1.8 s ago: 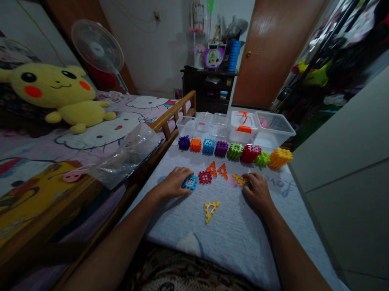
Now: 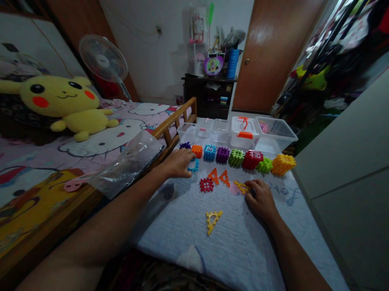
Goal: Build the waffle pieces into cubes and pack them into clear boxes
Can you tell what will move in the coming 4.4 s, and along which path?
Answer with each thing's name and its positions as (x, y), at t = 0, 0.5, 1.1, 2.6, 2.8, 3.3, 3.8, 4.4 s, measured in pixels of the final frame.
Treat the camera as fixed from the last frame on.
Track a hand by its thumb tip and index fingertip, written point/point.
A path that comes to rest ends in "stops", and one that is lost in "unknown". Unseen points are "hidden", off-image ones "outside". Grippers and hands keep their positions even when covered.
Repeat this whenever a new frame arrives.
light blue square waffle piece: (193, 165) (201, 152) (212, 148) stops
red square waffle piece: (207, 185) (207, 185) (207, 185) (205, 188) (205, 190) (208, 179) (232, 187) (257, 153)
left hand: (190, 173)/(194, 162) (198, 160)/(202, 149) (208, 153)/(213, 145) (210, 194)/(208, 188) (209, 184)/(208, 180) (207, 182)/(211, 183) (226, 183)/(228, 177) (209, 180)/(212, 175)
right hand: (249, 192)/(244, 185) (249, 192)/(244, 185) (249, 193)/(244, 185) (239, 190)/(233, 183) (231, 194)/(227, 188) (231, 194)/(229, 184) (233, 194)/(233, 178) (262, 160)/(258, 149)

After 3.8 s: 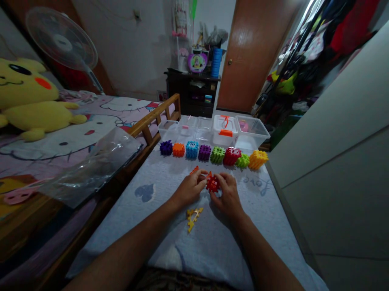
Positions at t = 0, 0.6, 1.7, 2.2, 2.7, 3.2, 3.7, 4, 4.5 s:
red square waffle piece: (212, 184) (235, 150) stops
yellow triangle waffle piece: (193, 217) (193, 217) (193, 217) (193, 217) (193, 217) (193, 217) (194, 215) (196, 203) (196, 193)
left hand: (206, 180)/(208, 174) (190, 178)/(193, 172) (190, 179)/(194, 173) (191, 179)/(193, 173) (191, 180)/(193, 179) (193, 181)/(193, 179) (192, 227)/(194, 213) (191, 208)/(197, 202) (192, 198)/(193, 193)
right hand: (213, 190)/(213, 175) (239, 156)/(236, 146) (235, 156)/(232, 144) (235, 154)/(234, 142) (223, 188)/(222, 183) stops

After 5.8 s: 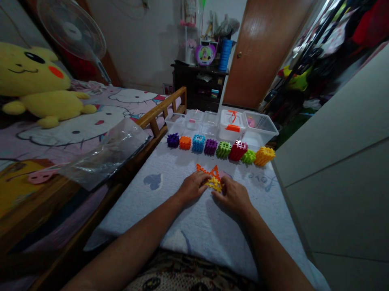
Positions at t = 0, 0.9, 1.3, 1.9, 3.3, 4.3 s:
yellow triangle waffle piece: (212, 184) (211, 183) (212, 184) (212, 185) (264, 152) hidden
yellow triangle waffle piece: (216, 184) (213, 182) (213, 183) (213, 184) (266, 150) hidden
left hand: (207, 185)/(212, 181) (206, 186)/(210, 182) (206, 185)/(209, 182) (205, 185)/(206, 184) (199, 177)/(203, 175) (201, 179)/(204, 168)
right hand: (216, 190)/(220, 184) (217, 188)/(220, 187) (218, 189)/(220, 190) (219, 191)/(220, 191) (245, 164)/(246, 164) (217, 177)/(215, 174)

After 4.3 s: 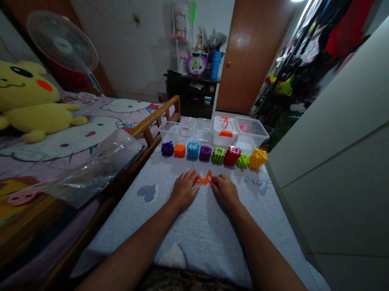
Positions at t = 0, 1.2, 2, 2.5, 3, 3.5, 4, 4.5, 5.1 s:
orange triangle waffle piece: (199, 179) (200, 185) (200, 185) (209, 176) (210, 177) (210, 177) (207, 180) (171, 151) (180, 144)
orange triangle waffle piece: (208, 178) (213, 178) (209, 177) (211, 175) (211, 176) (211, 176) (208, 178) (172, 150) (181, 143)
left hand: (197, 186)/(199, 175) (198, 182)/(198, 179) (200, 190)/(203, 179) (196, 185)/(199, 175) (198, 185)/(202, 176) (204, 176)/(205, 177) (202, 182)/(200, 181) (169, 155)/(169, 155) (174, 148)/(172, 148)
right hand: (213, 184)/(211, 180) (219, 184)/(216, 176) (206, 189)/(204, 185) (215, 179)/(216, 181) (216, 182)/(217, 184) (216, 182)/(217, 184) stops

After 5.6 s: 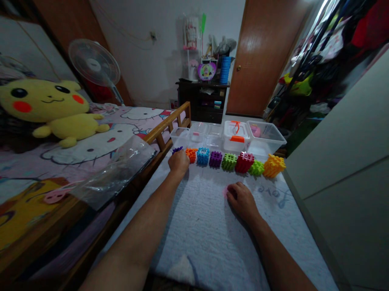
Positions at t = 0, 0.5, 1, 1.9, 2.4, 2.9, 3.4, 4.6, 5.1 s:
left hand: (185, 157)/(184, 157) (186, 154)/(184, 156) (187, 155)/(184, 157) (187, 155)/(184, 157) (187, 156)/(185, 156) (187, 156)/(185, 156) (187, 158)/(184, 158) (178, 152)/(181, 150) unknown
right hand: (229, 192)/(227, 193) (230, 193)/(227, 192) (230, 192)/(227, 192) (230, 193)/(228, 192) (230, 193)/(228, 192) (230, 193)/(228, 192) (230, 193)/(228, 192) (209, 174)/(206, 172) (191, 142)/(186, 135)

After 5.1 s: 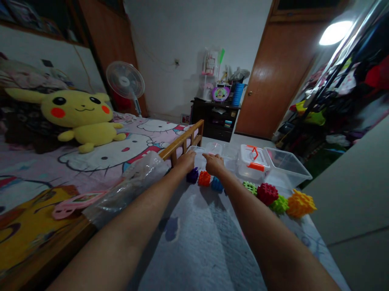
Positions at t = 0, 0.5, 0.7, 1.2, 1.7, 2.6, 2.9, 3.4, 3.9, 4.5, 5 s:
small clear plastic box: (196, 156) (197, 152) (196, 145) (219, 218) (224, 227) (231, 229) stops
dark indigo waffle piece stack: (192, 175) (192, 175) (192, 175) (192, 175) (192, 175) (192, 175) (192, 175) (193, 176) (194, 177) (192, 179) (196, 196)
right hand: (208, 165)/(203, 156) (204, 163)/(200, 155) (207, 161)/(203, 151) (236, 239)/(228, 228) (243, 246)/(237, 238) (237, 248)/(248, 216) stops

